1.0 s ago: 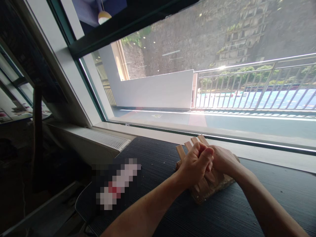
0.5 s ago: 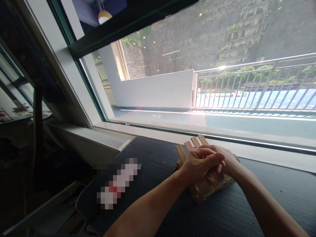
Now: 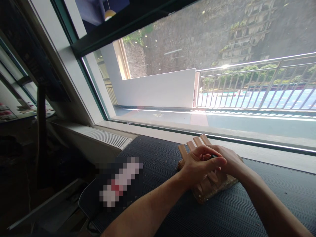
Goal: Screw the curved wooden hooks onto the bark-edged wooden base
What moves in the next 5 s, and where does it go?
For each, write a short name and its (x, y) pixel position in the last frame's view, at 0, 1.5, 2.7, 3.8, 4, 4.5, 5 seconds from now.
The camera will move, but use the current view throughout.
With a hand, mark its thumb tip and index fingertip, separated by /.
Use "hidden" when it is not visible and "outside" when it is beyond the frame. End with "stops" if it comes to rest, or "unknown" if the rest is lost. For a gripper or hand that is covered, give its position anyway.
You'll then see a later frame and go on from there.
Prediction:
black-handled screwdriver: (213, 159) hidden (205, 162) (203, 158) (207, 161) (202, 162) (205, 164)
left hand: (226, 160)/(218, 157) (213, 150)/(207, 155) (209, 147)/(217, 158) (203, 144)/(205, 153) (206, 146)/(217, 162) (198, 146)/(215, 169) (180, 153)/(176, 147)
right hand: (208, 159)/(204, 158) (206, 156)/(205, 157) (208, 157)/(207, 159) (212, 147)/(214, 155) (212, 146)/(213, 153) (206, 151)/(200, 151) (203, 156)/(205, 160)

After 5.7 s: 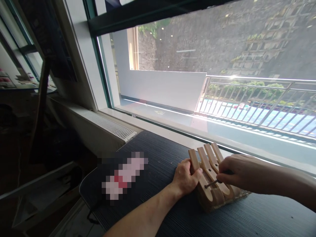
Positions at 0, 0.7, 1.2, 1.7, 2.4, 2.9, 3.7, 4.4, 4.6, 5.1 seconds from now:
bark-edged wooden hook rack: (216, 181) (212, 180) (212, 180) (198, 149) (210, 154) stops
black-handled screwdriver: (221, 178) (218, 177) (216, 176) (204, 169) (209, 176) (211, 181) (208, 180) (215, 182) (212, 182) (208, 178)
left hand: (201, 169)/(199, 167) (201, 169)/(199, 167) (202, 169)/(197, 167) (190, 154)/(192, 146) (194, 166)/(191, 153) (194, 167)/(192, 154) (194, 168)/(191, 155) stops

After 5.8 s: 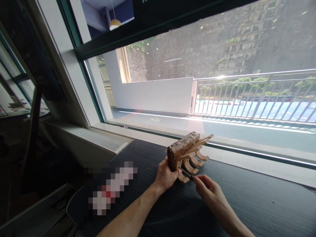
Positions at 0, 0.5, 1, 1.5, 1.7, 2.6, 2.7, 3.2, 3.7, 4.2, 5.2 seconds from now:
black-handled screwdriver: (191, 177) (195, 178) (195, 177) (199, 174) (194, 173) (195, 179) (195, 179) (192, 179) (190, 179) (195, 184) (193, 182)
right hand: (195, 177)/(193, 182) (196, 181)/(193, 177) (199, 181)/(192, 174) (200, 177)/(199, 168) (203, 180)/(195, 172) (199, 181)/(192, 174) (199, 181)/(192, 174) (198, 182)/(191, 173) (194, 179)/(190, 179) (192, 183)/(190, 183) (196, 186)/(191, 183)

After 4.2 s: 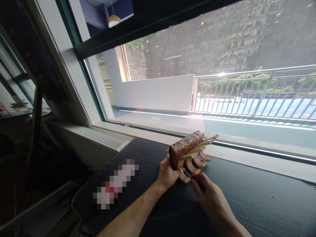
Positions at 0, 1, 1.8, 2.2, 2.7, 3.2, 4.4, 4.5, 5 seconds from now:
black-handled screwdriver: (195, 180) (193, 178) (191, 176) (195, 186) (192, 177) (195, 178) (196, 175) (191, 173) (198, 178)
left hand: (181, 169)/(178, 158) (183, 171)/(180, 160) (183, 172)/(180, 161) (183, 171)/(181, 161) (185, 173)/(181, 162) (185, 173)/(181, 161) (184, 167)/(180, 160) stops
right hand: (193, 179)/(191, 179) (196, 182)/(192, 180) (192, 177)/(189, 179) (196, 186)/(186, 173) (193, 176)/(192, 175) (197, 181)/(192, 176) (198, 178)/(192, 171) (198, 180)/(191, 173) (196, 176)/(191, 172)

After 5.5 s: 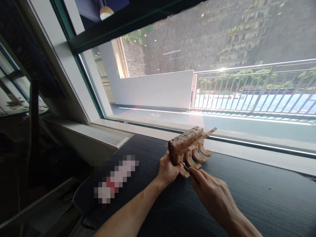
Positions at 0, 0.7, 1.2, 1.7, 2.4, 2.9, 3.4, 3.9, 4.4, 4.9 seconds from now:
black-handled screwdriver: (193, 176) (191, 171) (195, 177) (193, 172) (196, 176) (190, 172) (202, 173) (198, 168) (195, 169) (194, 171)
right hand: (193, 177)/(188, 170) (193, 172)/(191, 174) (192, 174)/(190, 176) (196, 178)/(187, 172) (192, 174)/(187, 171) (196, 180)/(185, 169) (201, 174)/(196, 166) (200, 172)/(195, 168) (198, 173)/(192, 167) (198, 177)/(190, 169)

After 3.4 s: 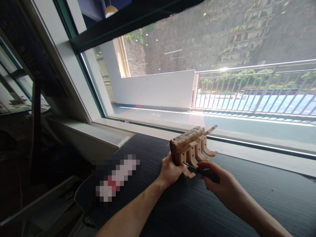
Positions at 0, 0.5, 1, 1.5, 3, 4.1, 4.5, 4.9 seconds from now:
bark-edged wooden hook rack: (190, 148) (187, 146) (186, 146) (187, 147) (188, 147) (187, 146) (186, 146) (184, 145)
black-handled screwdriver: (204, 172) (200, 168) (197, 168) (196, 171) (193, 173) (191, 172) (190, 171) (192, 176)
left hand: (186, 165)/(180, 155) (185, 162)/(180, 155) (185, 162)/(180, 155) (185, 163)/(180, 156) (165, 152)/(167, 145) (184, 166)/(188, 165) (183, 165)/(186, 163) (184, 166)/(186, 166)
right hand: (203, 174)/(197, 166) (202, 172)/(197, 168) (200, 173)/(194, 167) (200, 176)/(191, 169) (197, 179)/(192, 171) (191, 174)/(187, 172) (195, 180)/(189, 170) (191, 176)/(187, 169)

